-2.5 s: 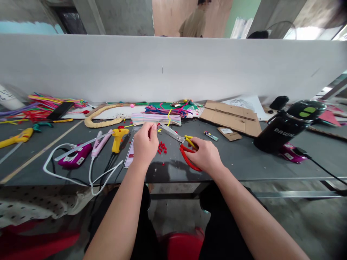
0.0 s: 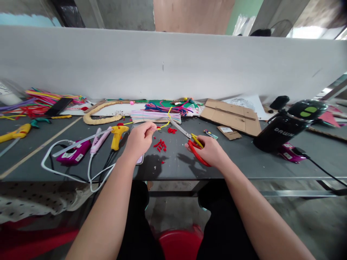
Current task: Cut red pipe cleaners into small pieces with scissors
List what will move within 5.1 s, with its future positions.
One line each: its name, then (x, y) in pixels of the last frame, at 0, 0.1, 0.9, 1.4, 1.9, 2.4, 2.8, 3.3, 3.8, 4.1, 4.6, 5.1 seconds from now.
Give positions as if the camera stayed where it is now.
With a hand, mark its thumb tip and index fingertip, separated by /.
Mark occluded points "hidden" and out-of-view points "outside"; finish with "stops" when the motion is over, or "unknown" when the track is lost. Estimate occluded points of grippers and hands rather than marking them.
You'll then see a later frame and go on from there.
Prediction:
scissors with red and yellow handles: (190, 137) (189, 139) (178, 142) (177, 141) (178, 141) (179, 139) (180, 139) (180, 139) (180, 138) (180, 138) (181, 138) (184, 137)
left hand: (154, 128)/(156, 132) (155, 127)/(156, 131) (160, 124)/(160, 123) (160, 125)/(162, 124) (160, 127)/(161, 127) (159, 126)/(159, 128) stops
right hand: (188, 145)/(197, 150) (186, 147)/(197, 150) (174, 150)/(184, 155) (175, 149)/(187, 154) (176, 148)/(186, 152) (179, 148)/(187, 148) (183, 148)/(189, 149) (183, 148)/(190, 151) (181, 147)/(188, 145) (183, 147)/(189, 147) (185, 146)/(193, 150) (186, 145)/(196, 149)

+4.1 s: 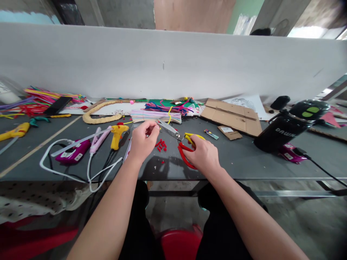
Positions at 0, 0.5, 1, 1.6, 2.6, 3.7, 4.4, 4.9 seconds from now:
scissors with red and yellow handles: (181, 138) (182, 138) (185, 137) (183, 139) (188, 136) (183, 138) stops
right hand: (183, 147)/(190, 147) (186, 146)/(194, 150) (187, 145)/(196, 149) (187, 148)/(195, 149) (187, 144)/(196, 147) (185, 147)/(192, 148) (186, 147)/(193, 147) (185, 146)/(191, 144)

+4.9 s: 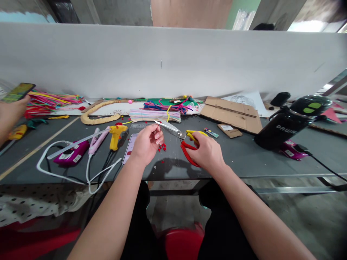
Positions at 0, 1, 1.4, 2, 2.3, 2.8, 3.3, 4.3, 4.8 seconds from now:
right hand: (185, 145)/(191, 143) (188, 144)/(196, 145) (190, 147)/(197, 149) (191, 147)/(199, 149) (192, 147)/(200, 150) (189, 146)/(197, 147) (191, 148)/(200, 148) (192, 147)/(202, 149) (188, 148)/(201, 152)

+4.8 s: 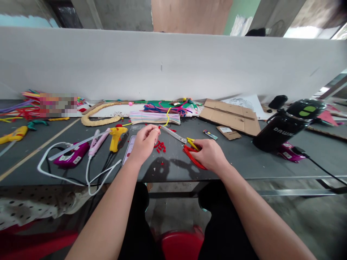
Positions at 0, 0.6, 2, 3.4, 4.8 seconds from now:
scissors with red and yellow handles: (185, 142) (187, 132) (193, 128) (179, 138) (182, 138)
short red pipe cleaner piece: (159, 127) (166, 132) (175, 139) (156, 125) (157, 124)
left hand: (159, 131)/(159, 136) (167, 133)/(166, 140) (177, 142)/(177, 141) (157, 125)/(156, 131) (160, 128)/(157, 134)
right hand: (187, 150)/(200, 154) (178, 140)/(183, 144) (178, 136)/(186, 135) (179, 146)/(185, 143) (185, 146)/(191, 146)

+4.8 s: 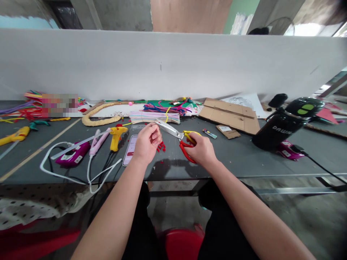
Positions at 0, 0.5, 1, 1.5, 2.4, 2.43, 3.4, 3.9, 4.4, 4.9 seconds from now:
scissors with red and yellow handles: (181, 136) (182, 137) (186, 136) (190, 131) (195, 127) (195, 127) (194, 126) (195, 126) stops
short red pipe cleaner piece: (156, 123) (157, 123) (159, 123) (170, 134) (178, 140) (178, 140) (177, 137) stops
left hand: (159, 127)/(156, 133) (160, 127)/(154, 134) (160, 127)/(157, 133) (171, 138)/(171, 140) (180, 142)/(181, 143) (181, 142)/(181, 143) (180, 140)/(180, 143) stops
right hand: (184, 145)/(190, 145) (186, 145)/(192, 147) (185, 144)/(193, 145) (181, 139)/(184, 140) (180, 138)/(186, 135) stops

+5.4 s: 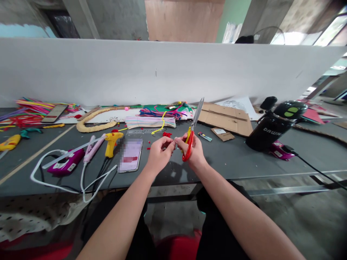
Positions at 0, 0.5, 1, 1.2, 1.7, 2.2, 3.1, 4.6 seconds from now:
scissors with red and yellow handles: (192, 130) (193, 129) (180, 140) (177, 142) (175, 143) (175, 143) (174, 144) (175, 146)
short red pipe cleaner piece: (174, 140) (174, 139) (153, 128) (152, 127) (153, 127) (152, 129) stops
left hand: (177, 142)/(176, 146) (174, 139)/(174, 143) (155, 130)/(155, 136) (153, 129)/(153, 134) (154, 129)/(153, 135) (153, 129)/(153, 136) (153, 130)/(153, 136) (152, 131)/(151, 138)
right hand: (176, 139)/(185, 138) (178, 137)/(184, 137) (179, 149)/(188, 150) (177, 152)/(186, 152) (176, 152)/(185, 153) (177, 152)/(185, 153) (176, 152)/(186, 154) (174, 155)/(183, 157)

